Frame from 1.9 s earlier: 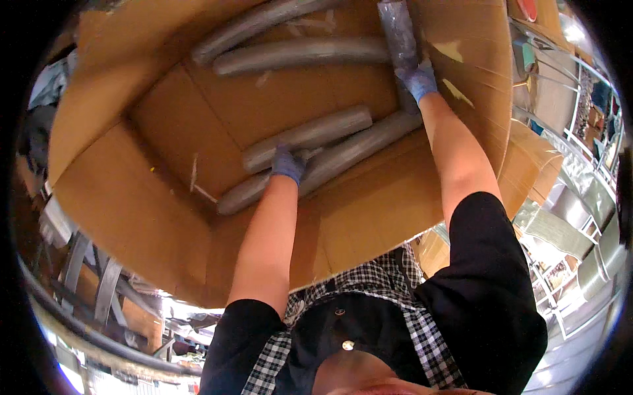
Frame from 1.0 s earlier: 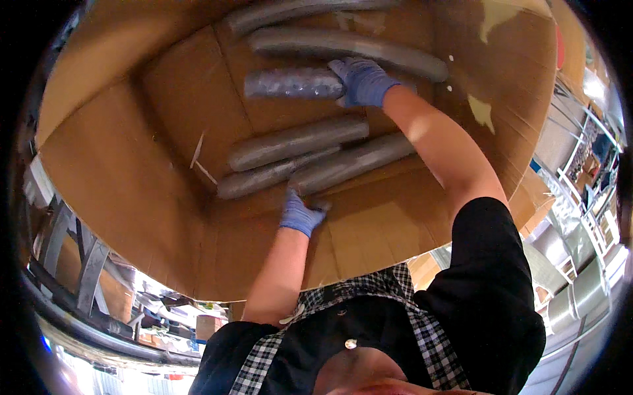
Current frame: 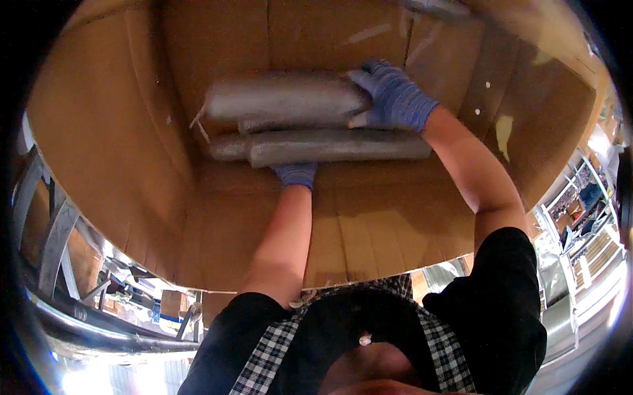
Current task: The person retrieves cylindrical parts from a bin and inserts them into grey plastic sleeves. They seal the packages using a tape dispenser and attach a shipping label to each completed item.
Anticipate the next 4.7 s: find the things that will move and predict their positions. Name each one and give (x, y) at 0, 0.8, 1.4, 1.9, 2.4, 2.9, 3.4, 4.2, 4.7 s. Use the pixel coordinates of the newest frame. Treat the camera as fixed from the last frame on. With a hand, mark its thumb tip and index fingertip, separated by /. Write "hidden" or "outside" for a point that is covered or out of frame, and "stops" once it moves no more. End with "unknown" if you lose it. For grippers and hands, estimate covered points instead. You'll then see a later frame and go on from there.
patterned blue-grey wrapped roll: hidden hidden (299, 111) hidden outside hidden hidden hidden hidden
long grey wrapped roll: (312, 99) (315, 100) (180, 196) (75, 348) outside (89, 354) (67, 313) (68, 331) (86, 357)
grey wrapped roll: (435, 7) (338, 75) (237, 254) outside outside (71, 343) (52, 310) hidden hidden
short grey wrapped roll: (297, 124) (278, 113) (156, 63) hidden outside hidden hidden hidden hidden
grey wrapped roll: (232, 148) (258, 123) hidden hidden hidden hidden (79, 363) stops
grey wrapped roll: (339, 146) (336, 165) hidden hidden hidden hidden (88, 295) (72, 297) (134, 349)
left hand: (265, 145)/(284, 121) (275, 122)/(293, 108) (251, 144)/(275, 131) (181, 273)/(202, 248) outside/(108, 387) (61, 293)/(60, 282) (77, 305)/(81, 295) (72, 307)/(73, 296) (136, 362)/(133, 353)
right hand: (361, 93)/(361, 52) (356, 79)/(348, 79) (323, 334)/(346, 286) outside outside unknown

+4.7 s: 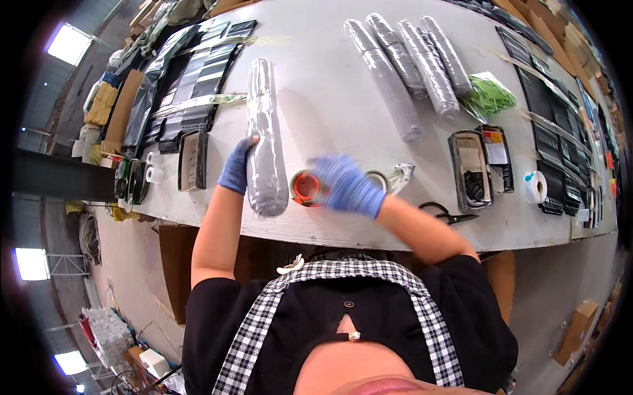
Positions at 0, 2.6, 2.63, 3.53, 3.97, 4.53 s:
grey wrapped roll: (265, 138) (314, 209) (314, 210) (292, 171) (292, 171) (267, 172)
grey plastic sleeve: hidden (312, 108) (313, 108) (301, 77) (302, 137) (260, 85)
orange tape dispenser with green tape: (312, 188) (393, 171) stops
left hand: (258, 134)/(271, 139) (294, 132)/(296, 133) (292, 136)/(295, 135) (279, 125)/(279, 122) (267, 207)/(271, 186) (263, 141)/(266, 129)
right hand: (320, 190)/(315, 166) (320, 281)/(331, 242) (322, 282)/(331, 242) (308, 119)/(320, 111) (293, 226)/(299, 217) (338, 180)/(343, 165)

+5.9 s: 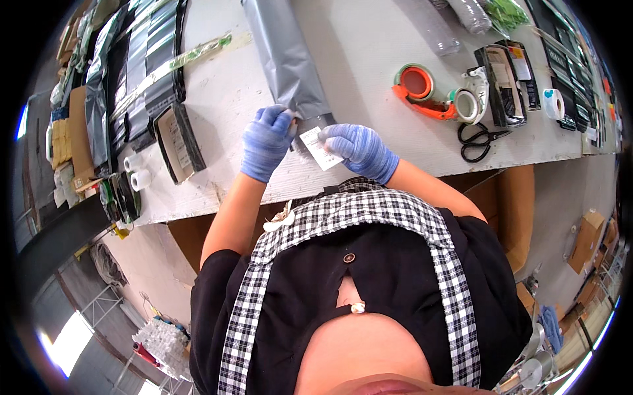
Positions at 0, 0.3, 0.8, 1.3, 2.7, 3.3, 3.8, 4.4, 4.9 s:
grey wrapped roll: hidden (313, 148) (315, 134) hidden hidden hidden hidden hidden hidden
grey plastic sleeve: (285, 54) (277, 68) (283, 78) (276, 62) (255, 131) (237, 125) (244, 157) (279, 190) (271, 187)
small white card: (321, 147) (311, 136) hidden hidden hidden hidden hidden hidden hidden
left hand: (291, 124)/(292, 114) (296, 112)/(293, 107) (294, 120)/(281, 101) (302, 157)/(301, 151) (264, 191)/(263, 181) (260, 156)/(263, 155) (280, 214)/(271, 195) (288, 214)/(291, 214) (271, 192)/(273, 187)
right hand: (331, 149)/(328, 145) (321, 132)/(318, 125) (320, 132)/(326, 109) (285, 104)/(289, 89) (260, 194)/(263, 190) (291, 152)/(280, 151) (311, 215)/(303, 199) (328, 205)/(320, 205) (311, 184)/(313, 175)

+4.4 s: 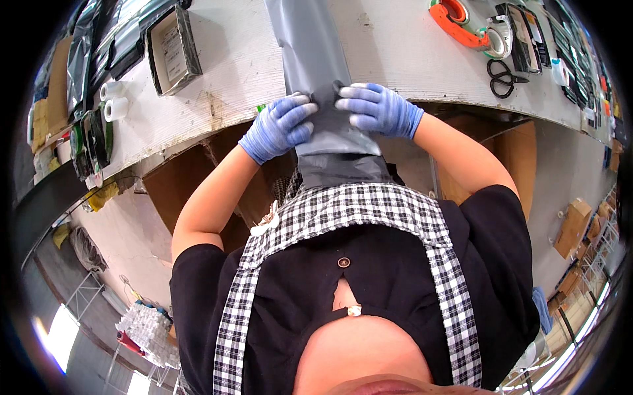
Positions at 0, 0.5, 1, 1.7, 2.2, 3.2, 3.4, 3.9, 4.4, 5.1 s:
grey plastic sleeve: (315, 69) (311, 52) (303, 47) (260, 10) outside stops
white shipping label: hidden hidden hidden (175, 47) (158, 48) (284, 22) (285, 23) (290, 30) (271, 64) outside
left hand: (305, 130)/(311, 126) (291, 91)/(292, 87) (290, 79)/(283, 81) (180, 67)/(177, 51) (157, 68)/(155, 60) (256, 77)/(257, 75) (256, 79)/(256, 75) (264, 85)/(266, 88) (273, 78)/(268, 76) (139, 155)/(126, 147)
right hand: (358, 120)/(350, 116) (349, 76)/(350, 71) (344, 63)/(356, 54) (341, 64)/(354, 29) (343, 51)/(347, 20) (278, 37)/(277, 34) (280, 39)/(279, 36) (287, 54)/(283, 49) (283, 78)/(279, 66) outside

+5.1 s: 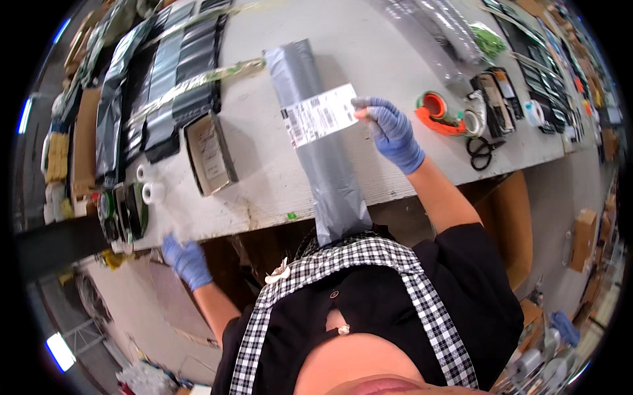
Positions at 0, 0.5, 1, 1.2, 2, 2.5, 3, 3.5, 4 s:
grey plastic sleeve: (316, 143) (314, 132) (317, 133) (315, 137) (332, 152) (332, 152) (323, 150) (337, 187) (335, 188)
orange tape dispenser with green tape: (437, 114) (437, 114) (437, 114) (437, 114) (396, 169) (426, 222) (432, 217) (402, 234) (414, 225)
white tape dispenser: (474, 117) (474, 117) (474, 117) (474, 117) (474, 117) (443, 115) (456, 81) stops
white shipping label: (320, 115) (314, 109) (314, 113) (309, 112) (326, 116) (326, 116) (315, 112) (337, 154) (330, 152)
left hand: (185, 239)/(171, 229) (331, 136)/(315, 103) (337, 191)/(301, 160) (343, 227)/(316, 208) (350, 153)/(367, 137) (433, 127)/(446, 117) (338, 216)/(335, 214) (324, 253)/(309, 244) (336, 247)/(336, 246)
right hand: (367, 120)/(360, 115) (347, 125)/(339, 105) (358, 202)/(360, 172) (428, 129)/(435, 107) (402, 182)/(396, 177) (410, 241)/(417, 232) (461, 216)/(447, 202) (432, 229)/(421, 218) (441, 221)/(433, 213)

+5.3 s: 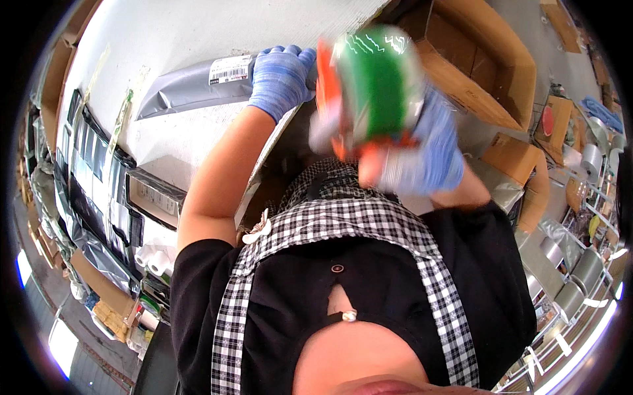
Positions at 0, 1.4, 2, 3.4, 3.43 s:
grey plastic sleeve: (237, 79) outside hidden hidden hidden
orange tape dispenser with green tape: (366, 91) outside stops
white shipping label: (230, 70) outside hidden hidden hidden
left hand: (309, 87)/(309, 58) outside (290, 46)/(306, 22) (262, 95)/(247, 86) (246, 108)/(232, 100)
right hand: (358, 158)/(341, 70) (391, 23)/(396, 13) (389, 65)/(384, 68) (218, 72)/(221, 51) (221, 74)/(223, 50)

